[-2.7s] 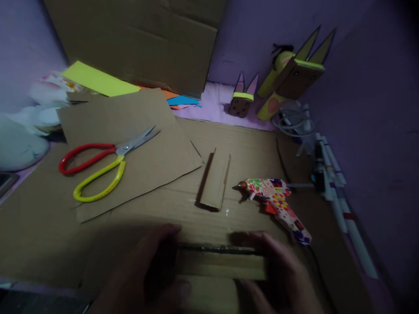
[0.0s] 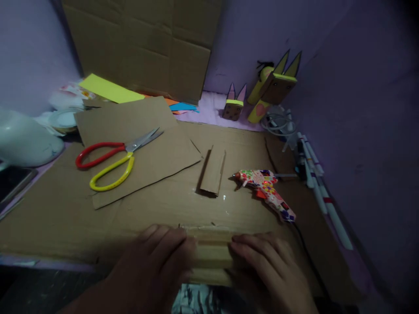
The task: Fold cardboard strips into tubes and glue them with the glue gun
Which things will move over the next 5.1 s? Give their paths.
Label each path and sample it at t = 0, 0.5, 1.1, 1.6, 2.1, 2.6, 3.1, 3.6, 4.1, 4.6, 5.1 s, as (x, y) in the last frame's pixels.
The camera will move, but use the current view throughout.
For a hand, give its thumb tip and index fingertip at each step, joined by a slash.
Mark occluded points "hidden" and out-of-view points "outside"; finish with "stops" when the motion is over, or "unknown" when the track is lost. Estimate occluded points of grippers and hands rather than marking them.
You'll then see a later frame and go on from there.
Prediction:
folded brown cardboard tube: (212, 253) (214, 252) (215, 237) (212, 226) (210, 230) (204, 231) (198, 238) (190, 224) (205, 213) (204, 229) (213, 217)
left hand: (181, 257)/(196, 243) (195, 249)/(194, 239) (190, 233)/(195, 225) (191, 232)/(196, 216) (188, 234)/(195, 214) (188, 233)/(194, 212) (187, 261)/(195, 238) (181, 249)/(188, 213) (208, 207)/(206, 186) (205, 216)/(210, 189) (200, 211)/(205, 188)
right hand: (237, 260)/(231, 244) (233, 274)/(232, 244) (232, 256)/(230, 229) (232, 235)/(226, 214) (230, 237)/(225, 214) (226, 247)/(207, 233) (216, 248)/(205, 240) (213, 220)/(200, 214) (209, 200)/(200, 194) (199, 233)/(195, 213) (202, 217)/(202, 189)

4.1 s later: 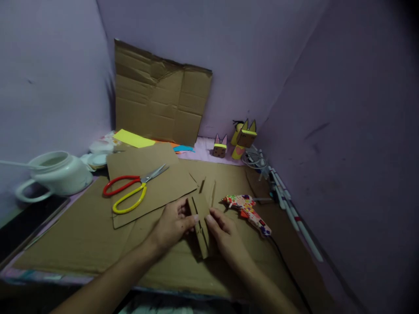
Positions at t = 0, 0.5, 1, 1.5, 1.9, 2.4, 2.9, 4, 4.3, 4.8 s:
folded brown cardboard tube: (202, 226) (201, 234) (207, 227) (212, 231) (208, 235) (205, 242) (190, 268) (199, 286) (198, 286) (208, 216)
left hand: (203, 218)/(202, 206) (202, 225)/(205, 208) (199, 222)/(202, 206) (196, 233)/(212, 223) (194, 234)/(201, 243) (193, 240)/(190, 252) (191, 242)/(191, 245) (189, 293)/(187, 279) (189, 292)/(186, 278) (190, 192)/(187, 186)
right hand: (204, 215)/(198, 213) (198, 232)/(195, 223) (200, 226)/(199, 207) (207, 238)/(206, 206) (204, 244)/(207, 207) (205, 258)/(210, 207) (197, 255)/(202, 250) (201, 295)/(206, 305) (198, 292)/(201, 306) (217, 220)/(219, 224)

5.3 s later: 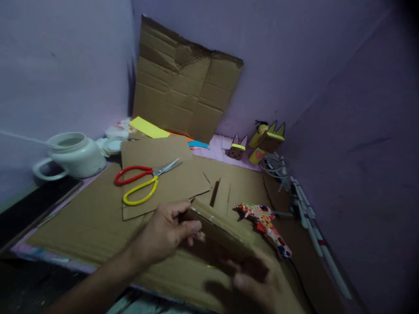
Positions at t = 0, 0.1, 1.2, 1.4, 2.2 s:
folded brown cardboard tube: (219, 233) (201, 268) outside outside (223, 222)
left hand: (202, 225)/(198, 230) (191, 252)/(188, 253) outside outside (201, 219)/(203, 233)
right hand: (237, 284)/(226, 248) (257, 297)/(247, 282) outside outside (251, 233)/(242, 213)

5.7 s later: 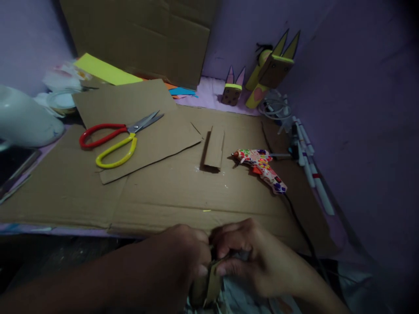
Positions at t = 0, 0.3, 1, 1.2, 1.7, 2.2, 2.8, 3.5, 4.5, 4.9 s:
folded brown cardboard tube: (207, 281) (205, 280) (206, 276) (207, 192) (208, 156) (214, 163) (209, 165) (201, 157) (197, 154) (200, 161)
left hand: (210, 273)/(197, 290) (210, 279)/(197, 290) (213, 246)/(192, 269) (188, 166)/(183, 191) (186, 152)/(188, 162) (196, 163)/(196, 172) (198, 162)/(189, 172) (186, 150)/(186, 161) unknown
right hand: (213, 269)/(218, 275) (213, 268)/(218, 272) (210, 250)/(211, 252) (234, 170)/(236, 160) (225, 155)/(218, 158) (223, 163)/(221, 161) (223, 165)/(216, 164) (216, 167)/(215, 164) (236, 155)/(232, 172) (216, 190)/(227, 141)

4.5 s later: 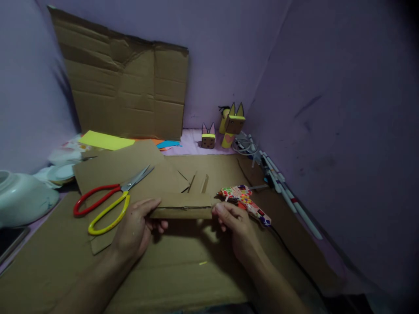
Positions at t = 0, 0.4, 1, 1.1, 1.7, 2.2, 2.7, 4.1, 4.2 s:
folded brown cardboard tube: (185, 207) (189, 214) (192, 216) (195, 217) (148, 193) (160, 204) (157, 203) (187, 218) (187, 218)
shorter brown cardboard tube: (199, 183) (199, 183) (199, 183) (199, 183) (194, 180) (177, 201) (184, 212) (205, 215) (203, 216)
right hand: (217, 203)/(218, 218) (201, 247)/(206, 195) (197, 236)/(204, 202) (197, 237)/(203, 202) (183, 192)/(197, 181) (180, 226)/(183, 190) (185, 224)/(187, 190) (188, 235)/(194, 215) (188, 236)/(197, 216)

